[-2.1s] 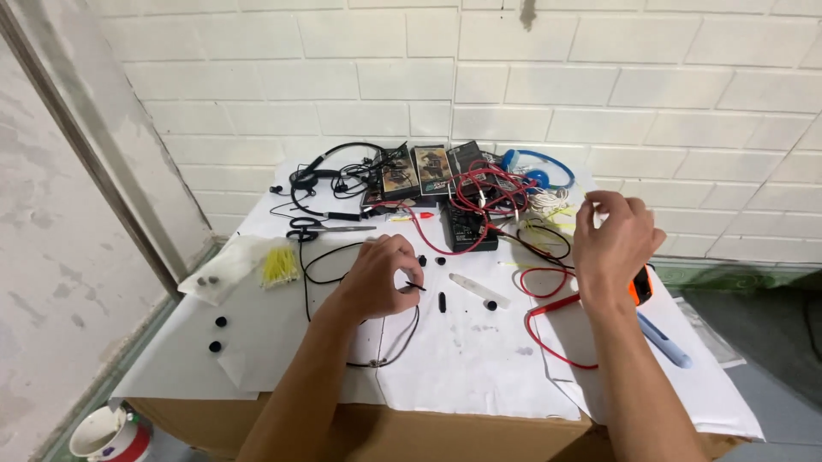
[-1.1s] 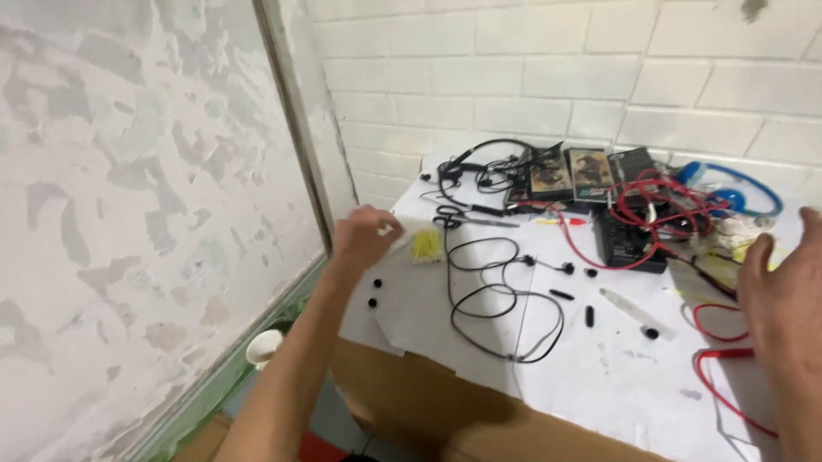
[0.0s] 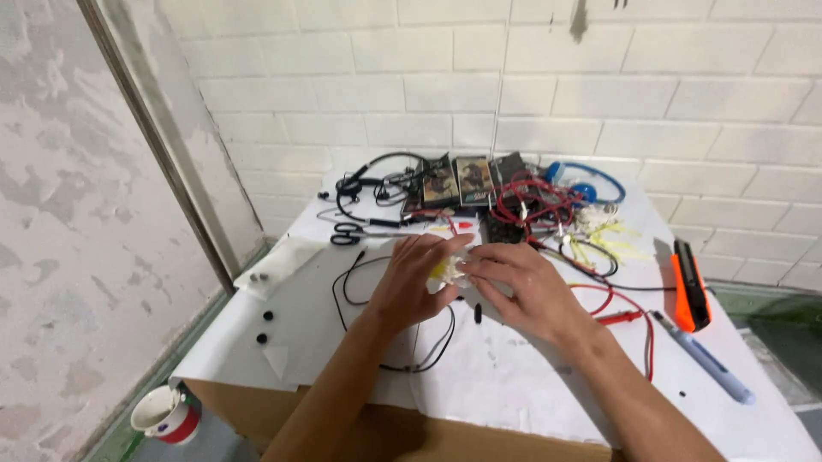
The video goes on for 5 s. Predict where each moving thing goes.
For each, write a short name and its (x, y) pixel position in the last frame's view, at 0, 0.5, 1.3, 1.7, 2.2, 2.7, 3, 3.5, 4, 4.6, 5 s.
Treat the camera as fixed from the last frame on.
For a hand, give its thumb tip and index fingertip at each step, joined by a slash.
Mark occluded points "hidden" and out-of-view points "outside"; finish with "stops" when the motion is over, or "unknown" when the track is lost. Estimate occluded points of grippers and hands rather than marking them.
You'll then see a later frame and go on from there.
clear bag of yellow cotton swabs: (444, 269) (457, 278) (462, 286) (463, 285) (374, 242) (345, 269) (328, 285) stops
single yellow cotton swab: hidden hidden hidden (496, 251) (493, 287) (504, 295) (485, 284) (473, 292) (467, 298) stops
left hand: (453, 289)/(468, 239) (468, 296)/(463, 257) (479, 297)/(477, 264) (479, 297)/(473, 262) (390, 231)/(368, 234) (373, 244)/(343, 218) (447, 298)/(453, 287) (447, 302)/(451, 294) stops
right hand: (473, 277)/(461, 272) (476, 279)/(475, 275) (492, 258)/(487, 258) (526, 237)/(517, 239) (497, 275)/(487, 266) (508, 296)/(511, 294) (493, 288)/(493, 281) (480, 295)/(478, 290) (473, 303)/(471, 300) stops

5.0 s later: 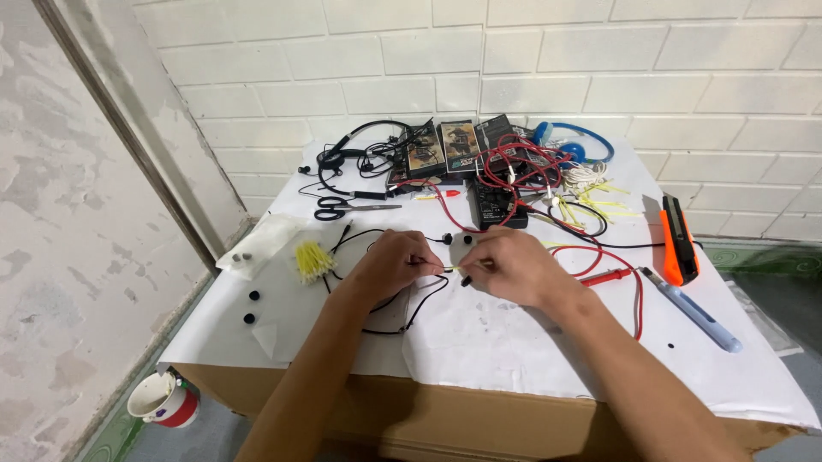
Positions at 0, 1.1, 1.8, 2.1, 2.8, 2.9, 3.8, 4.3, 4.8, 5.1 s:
single yellow cotton swab: (453, 269) (467, 255) (464, 250) (455, 255) hidden hidden hidden (446, 261) hidden hidden
small black plastic casing half: (447, 271) (431, 254) (447, 255) stops
left hand: (437, 271)/(442, 268) (416, 241)/(426, 236) (436, 256)/(438, 256) (435, 254)/(435, 252) (434, 263)/(435, 258) (434, 264)/(435, 259) (430, 264)/(431, 259) (432, 265)/(432, 264) (432, 264)/(433, 261) (432, 255)/(431, 251)
right hand: (465, 274)/(465, 270) (472, 260)/(471, 258) (475, 255)/(472, 252) (465, 265)/(460, 261) (465, 267)/(460, 264) (463, 268)/(458, 265) (460, 270)/(459, 277) (459, 273)/(460, 282) (465, 271)/(467, 277) (475, 257)/(476, 262)

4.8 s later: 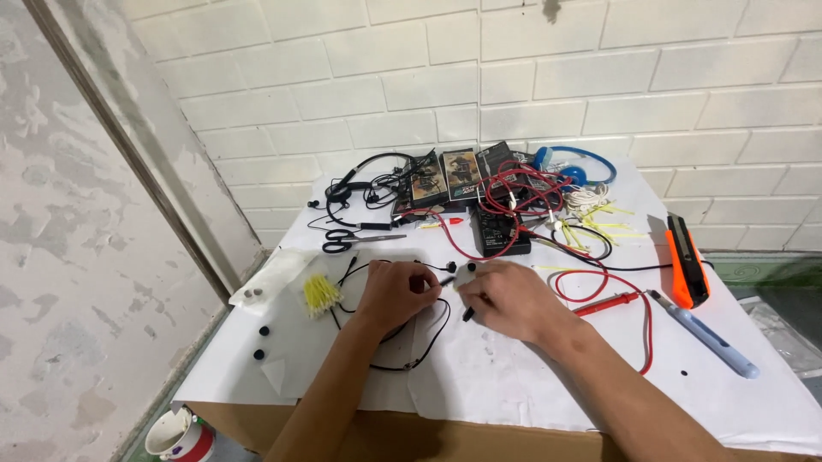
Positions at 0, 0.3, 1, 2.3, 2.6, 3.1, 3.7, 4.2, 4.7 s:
single yellow cotton swab: hidden hidden hidden (458, 288) (468, 290) (492, 293) (479, 292) (469, 291) (465, 285)
small black plastic casing half: (467, 314) (467, 314) (467, 314) (467, 314) (467, 314) (467, 314) (460, 292) stops
left hand: (436, 292)/(437, 290) (435, 284)/(434, 280) (443, 299)/(452, 289) (447, 292)/(442, 279) (446, 294)/(443, 278) (454, 302)/(453, 291) stops
right hand: (468, 299)/(470, 305) (477, 285)/(479, 289) (471, 296)/(472, 301) (465, 287)/(458, 284) (478, 287)/(468, 285) (486, 298)/(485, 301) (474, 296)/(475, 296) (479, 309)/(487, 312) (482, 297)/(487, 300)

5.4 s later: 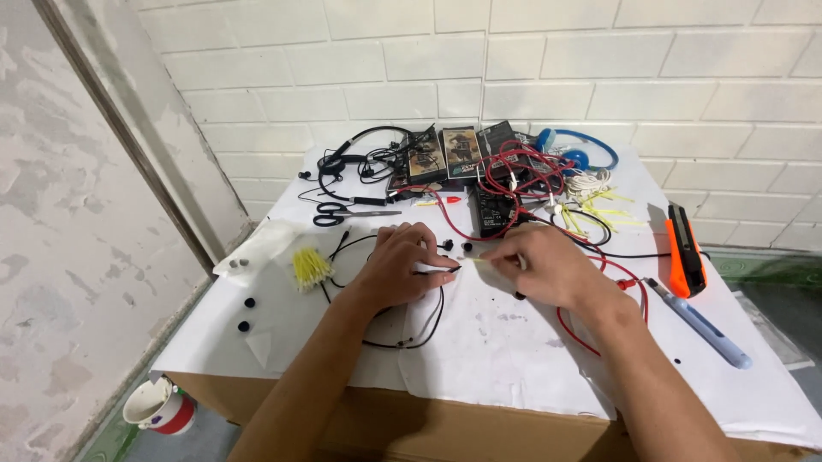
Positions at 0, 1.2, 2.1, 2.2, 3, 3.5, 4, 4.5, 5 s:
single yellow cotton swab: (480, 259) (471, 275) (460, 277) (461, 276) (475, 275) (484, 274) (486, 269) (493, 268) (484, 257)
left hand: (450, 279)/(453, 265) (444, 288)/(451, 275) (419, 287)/(446, 276) (420, 287)/(447, 276) (441, 293)/(451, 277) (448, 290)/(456, 277) (457, 274)/(462, 273) (444, 279)/(458, 280) (430, 281)/(456, 275)
right hand: (495, 264)/(485, 265) (485, 288)/(481, 291) (474, 281)/(470, 281) (476, 277)/(473, 276) (478, 280)/(478, 276) (479, 283)/(483, 280) (479, 275)/(484, 273) (487, 274)/(482, 271) (493, 265)/(493, 264)

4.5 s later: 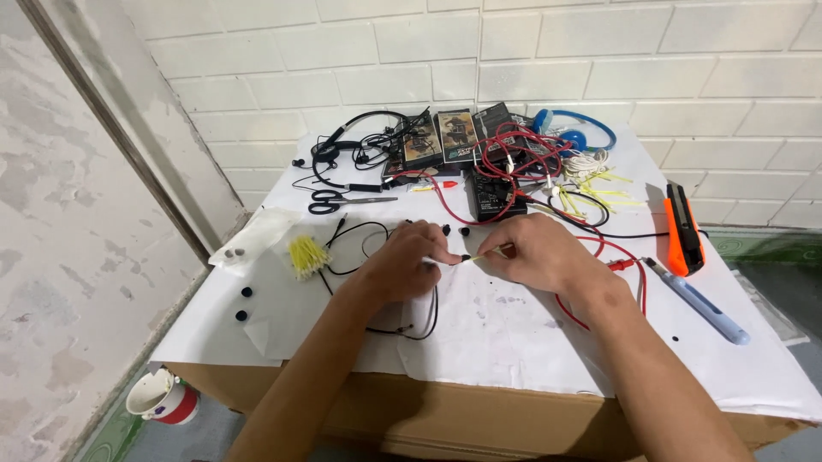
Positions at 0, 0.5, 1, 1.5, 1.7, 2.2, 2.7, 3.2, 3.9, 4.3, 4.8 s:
single yellow cotton swab: (489, 252) (481, 240) (472, 229) (477, 211) (479, 204) (459, 221) (492, 215) (417, 265) (420, 286) (426, 274) (433, 271)
black wired earphones: (393, 300) (393, 300) (393, 300) (393, 300) (393, 300) (393, 300) (393, 300) (362, 273) (368, 276) stops
small black plastic casing half: (464, 258) (461, 258) (427, 213) (436, 245) (440, 244) (451, 242) (437, 256) (395, 295) (396, 308) stops
left hand: (440, 264)/(454, 264) (427, 266)/(453, 259) (426, 218)/(429, 220) (434, 247)/(434, 239) (432, 244)/(432, 240) (447, 240)/(445, 238) (437, 244)/(429, 242) (382, 339)/(378, 324) (379, 322)/(376, 325) (383, 311)/(380, 310) (387, 320)/(389, 311)
right hand: (483, 257)/(479, 254) (490, 249)/(490, 247) (486, 234)/(475, 230) (470, 246)/(470, 244) (471, 231)/(470, 223) (454, 252)/(454, 236) (479, 238)/(479, 229) (406, 293)/(403, 288) (425, 336)/(411, 312) (427, 303)/(425, 297) (420, 291)/(417, 289)

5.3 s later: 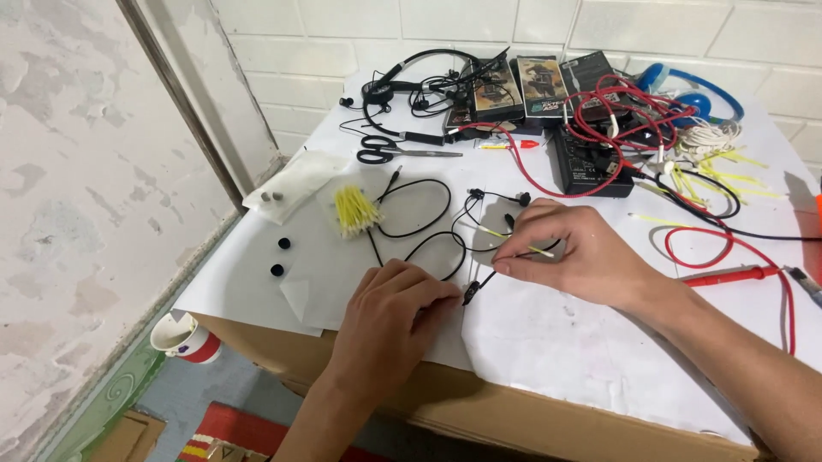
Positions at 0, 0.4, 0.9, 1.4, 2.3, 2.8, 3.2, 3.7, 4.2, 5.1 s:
single yellow cotton swab: (520, 244) (492, 261) (493, 261) (491, 265) (503, 268) (509, 263) (497, 265) (502, 263) (494, 263) (500, 258)
right hand: (496, 268)/(492, 263) (479, 298)/(464, 286) (486, 285)/(467, 283) (483, 298)/(479, 292) (493, 300)/(488, 291) (496, 297)/(488, 284) (486, 296)/(480, 286) (488, 290)/(479, 283) (477, 296)/(476, 286) (490, 283)/(491, 285)

